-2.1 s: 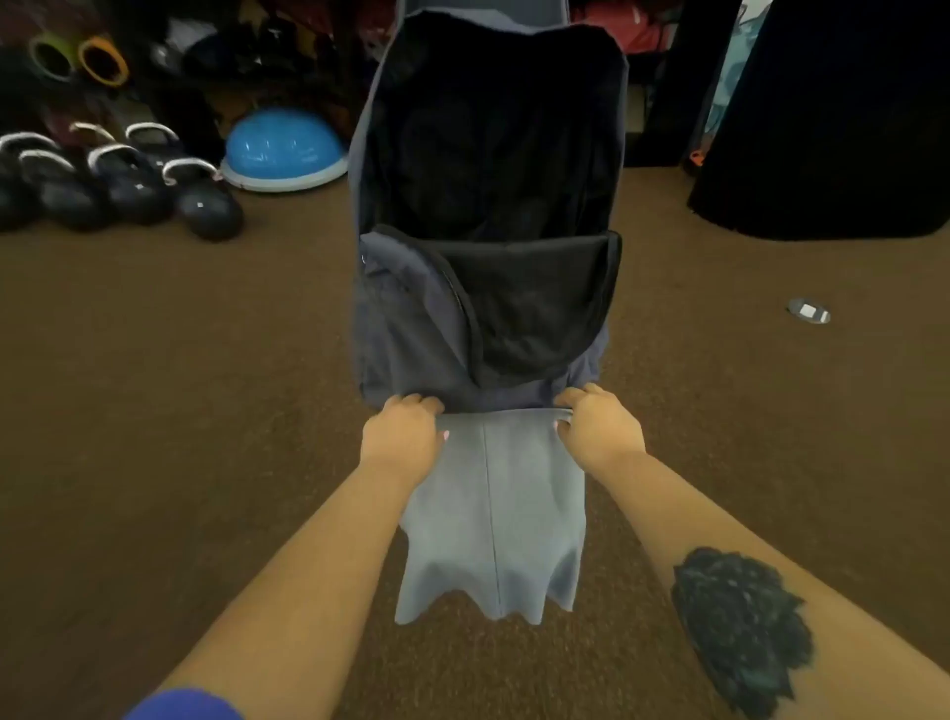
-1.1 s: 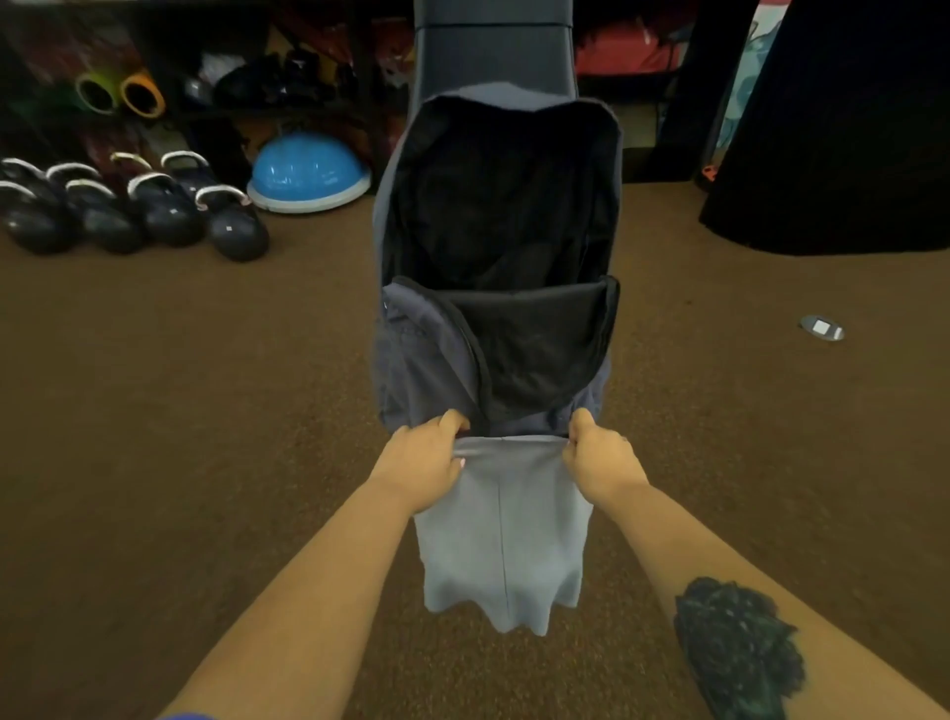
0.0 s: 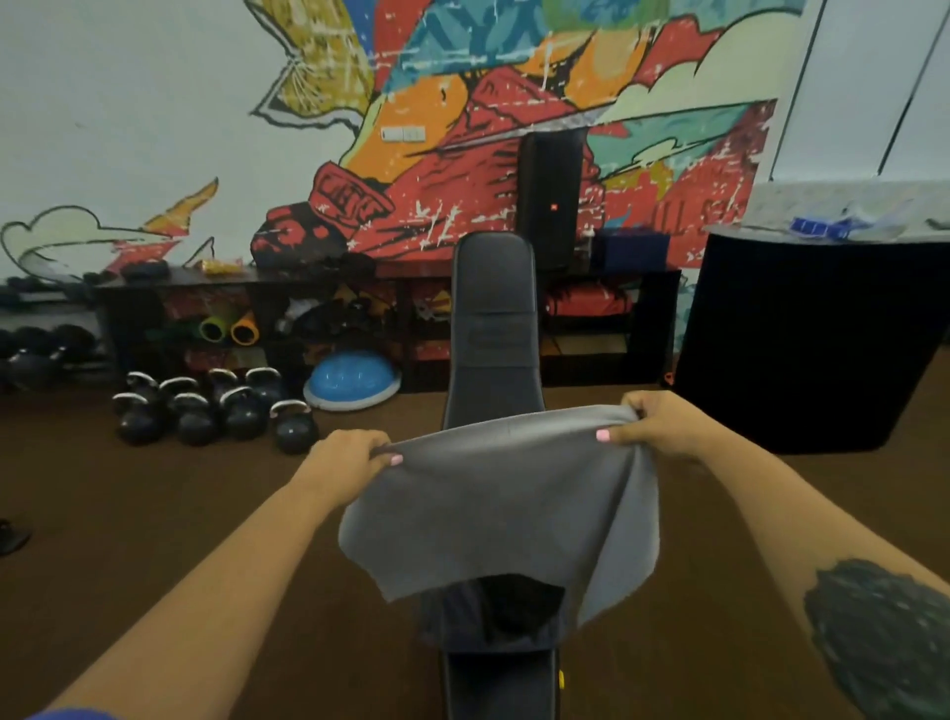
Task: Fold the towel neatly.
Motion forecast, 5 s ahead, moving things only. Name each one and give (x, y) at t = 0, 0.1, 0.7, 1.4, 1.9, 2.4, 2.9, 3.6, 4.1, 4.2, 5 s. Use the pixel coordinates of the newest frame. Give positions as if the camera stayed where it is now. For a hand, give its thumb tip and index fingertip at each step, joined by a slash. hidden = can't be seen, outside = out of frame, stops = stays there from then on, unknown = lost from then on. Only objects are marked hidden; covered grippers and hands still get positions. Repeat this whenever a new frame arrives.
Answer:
gray towel: (502, 502) (509, 487) (552, 433) (540, 456) (548, 462) (536, 504) (534, 491) (573, 442) (594, 393) (592, 393) (559, 407)
left hand: (401, 455)/(386, 467) (398, 432)/(381, 449) (448, 348)/(466, 331) (527, 369)/(540, 332) (540, 354)/(538, 345) (525, 351)/(540, 355) (542, 349)/(556, 337) (574, 398)/(557, 415) (531, 416)/(516, 422) (518, 398)/(502, 398) (481, 354)/(482, 343)
right hand: (593, 440)/(624, 431) (606, 413)/(638, 408) (627, 326)/(637, 340) (536, 318)/(535, 315) (534, 351)/(538, 318) (561, 328)/(557, 326) (538, 350)/(545, 336) (578, 273)/(579, 275) (660, 244)/(659, 244) (673, 250)/(671, 249) (684, 309)/(681, 313)

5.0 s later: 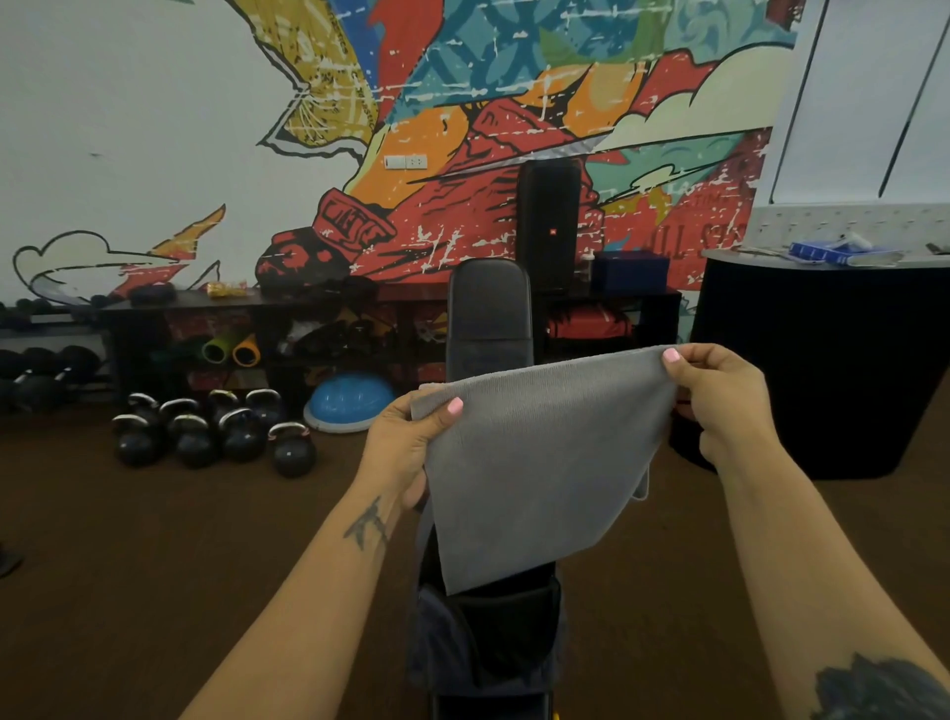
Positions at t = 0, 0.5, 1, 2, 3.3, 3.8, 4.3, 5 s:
gray towel: (537, 453) (523, 458) (528, 461) (540, 459) (553, 513) (537, 527) (558, 530) (531, 535)
left hand: (458, 398)/(459, 387) (439, 381)/(436, 376) (426, 371)/(422, 353) (413, 375)/(416, 370) (530, 425)/(549, 390) (525, 384)/(528, 381) (552, 411)/(547, 403) (547, 409)/(517, 374)
right hand: (664, 352)/(662, 356) (659, 369)/(654, 371) (666, 373)/(661, 382) (678, 359)/(672, 367) (550, 378)/(550, 385) (550, 377)/(549, 382) (558, 378)/(549, 386) (539, 387)/(525, 398)

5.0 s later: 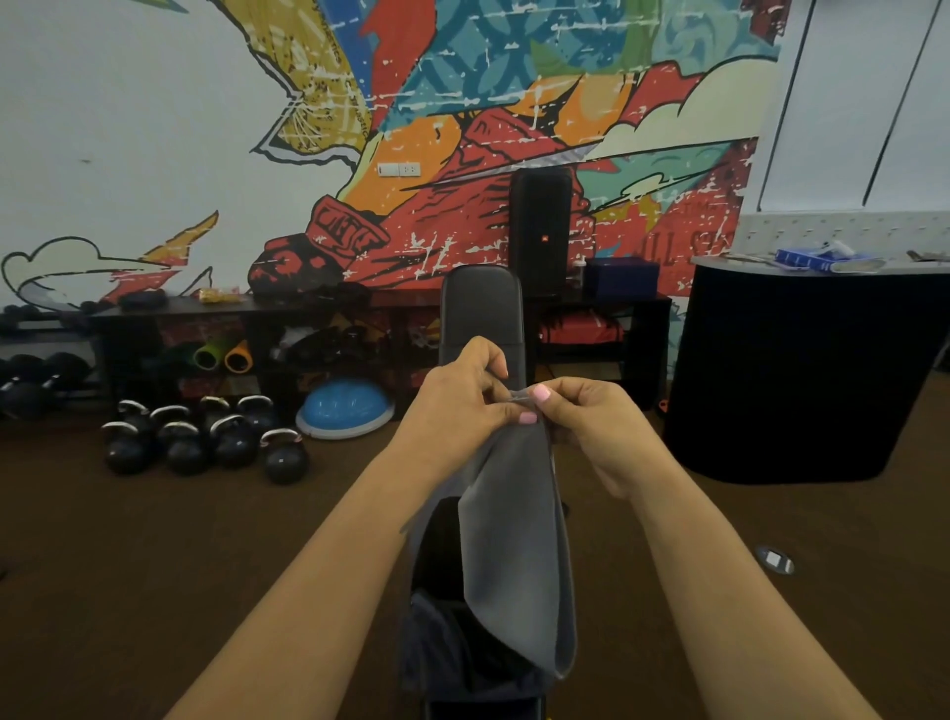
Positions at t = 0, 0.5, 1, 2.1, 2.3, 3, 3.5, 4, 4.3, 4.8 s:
gray towel: (520, 534) (557, 513) (531, 497) (503, 513) (506, 458) (526, 403) (533, 410) (535, 412) (546, 423) (536, 425)
left hand: (535, 412)/(505, 378) (526, 445)/(489, 441) (504, 418)/(490, 406) (486, 400)/(467, 374) (494, 463)/(484, 429) (429, 458)/(450, 468) (433, 464)/(445, 465) (436, 471)/(443, 487) (501, 453)/(473, 428) (495, 525)/(492, 485)
right hand: (527, 390)/(513, 401) (562, 383)/(552, 397) (587, 388)/(579, 402) (458, 413)/(479, 410) (460, 348)/(496, 352) (523, 284)/(564, 306) (534, 291)/(577, 310) (530, 294)/(573, 314) (494, 325)/(519, 332) (522, 309)/(541, 316)

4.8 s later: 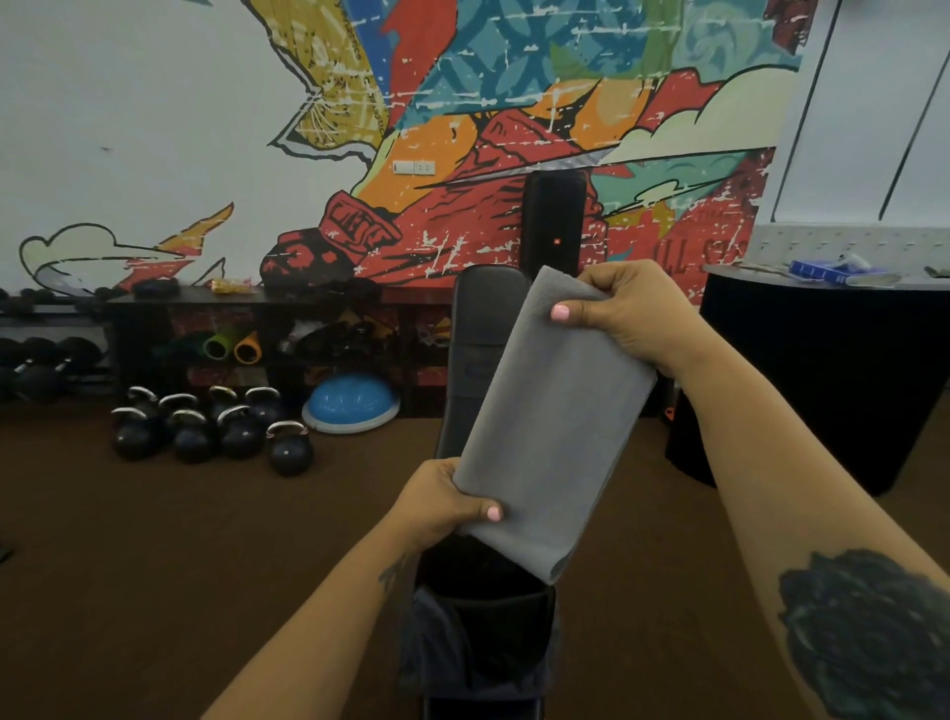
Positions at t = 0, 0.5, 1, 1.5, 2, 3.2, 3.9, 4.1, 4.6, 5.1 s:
gray towel: (554, 423) (534, 440) (511, 467) (506, 467) (492, 455) (516, 460) (527, 461) (521, 462) (528, 480) (517, 466)
left hand: (508, 521)/(505, 482) (514, 456)/(527, 429) (494, 424)/(506, 416) (487, 428)/(502, 417) (473, 422)/(486, 404) (456, 412)/(487, 435) (494, 433)/(484, 448) (481, 428)/(481, 441) (515, 439)/(468, 436) (489, 468)/(453, 441)
right hand: (544, 308)/(563, 315) (503, 340)/(510, 336) (554, 370)/(554, 417) (539, 400)/(506, 418) (516, 420)/(505, 410) (544, 408)/(529, 419) (551, 410)/(526, 403) (574, 429)/(544, 418) (542, 472)/(556, 444) (541, 443)/(574, 410)

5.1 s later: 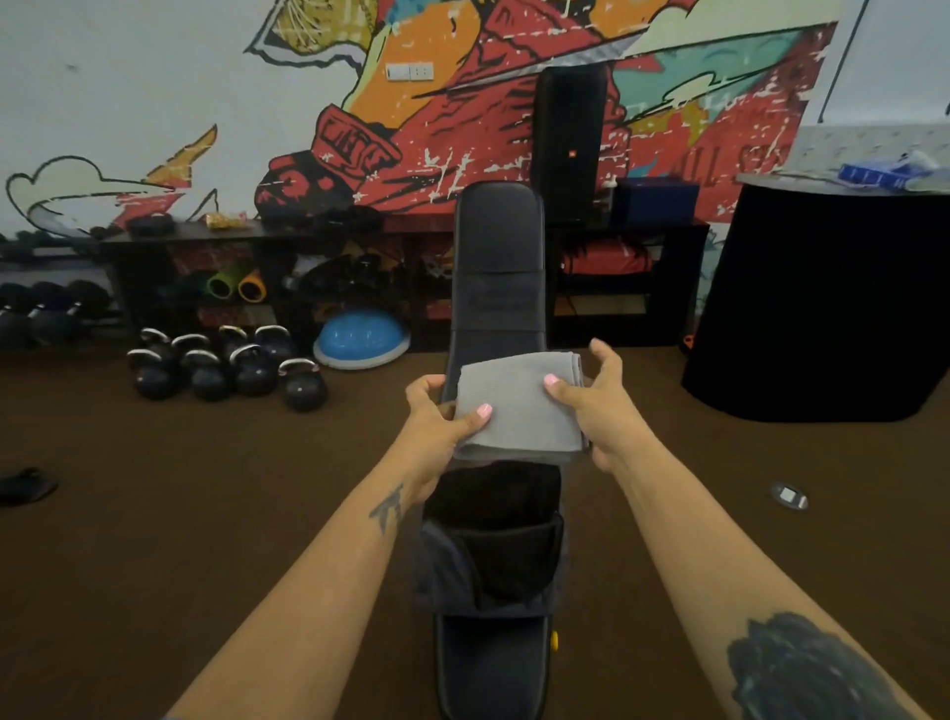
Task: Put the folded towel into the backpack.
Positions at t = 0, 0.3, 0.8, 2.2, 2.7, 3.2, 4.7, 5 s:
gray towel: (518, 404) (492, 391) (477, 412) hidden hidden (496, 483) hidden hidden
blue-gray backpack: (490, 527) (490, 527) (490, 527) (494, 501) (497, 500) stops
left hand: (487, 406)/(448, 377) (465, 401)/(471, 369) (455, 421)/(452, 381) (479, 519)/(494, 516) unknown
right hand: (545, 378)/(584, 340) (524, 366)/(515, 340) (483, 420)/(484, 387) unknown

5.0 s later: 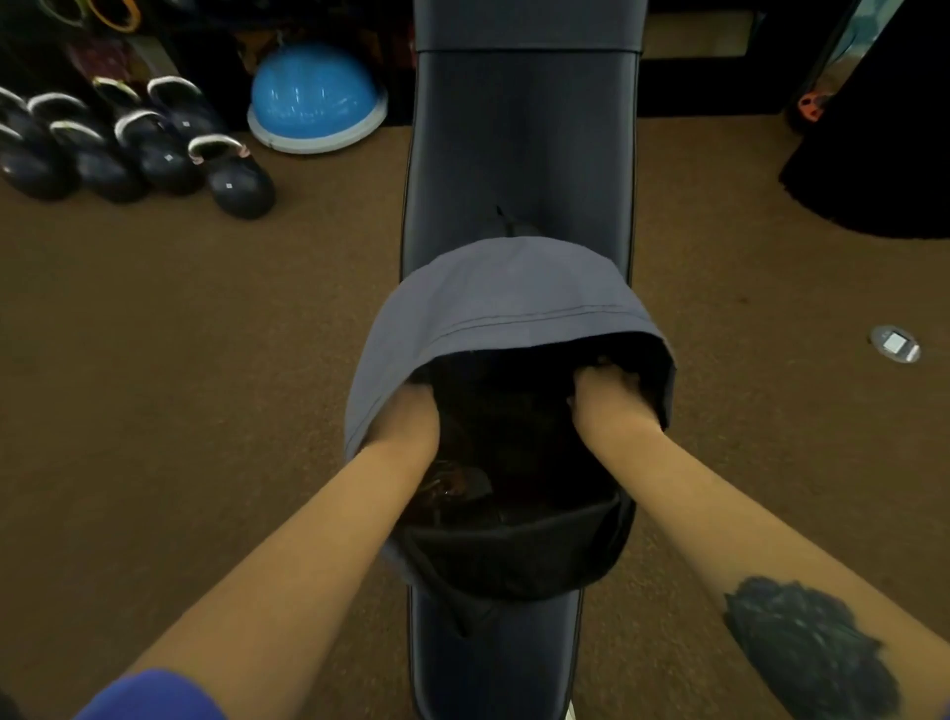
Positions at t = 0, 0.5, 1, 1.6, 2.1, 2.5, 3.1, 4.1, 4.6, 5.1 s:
black bottle: hidden hidden hidden hidden hidden (541, 476) (562, 481) (585, 484) stops
left hand: (420, 385)/(416, 383) (462, 395)/(461, 370) (477, 401)/(475, 338) (448, 481)/(458, 449) (443, 587)/(460, 531) (442, 574)/(467, 528) (442, 579)/(467, 548) (426, 581)/(445, 542) (443, 484)/(447, 426) (424, 435)/(423, 411)
right hand: (585, 388)/(584, 383) (585, 388)/(588, 378) (531, 408)/(528, 382) (445, 504)/(443, 488) (458, 526)/(442, 498) (543, 507)/(507, 436) (557, 529)/(556, 433) (465, 476)/(473, 478) (457, 438)/(461, 445) (461, 440)/(457, 465)

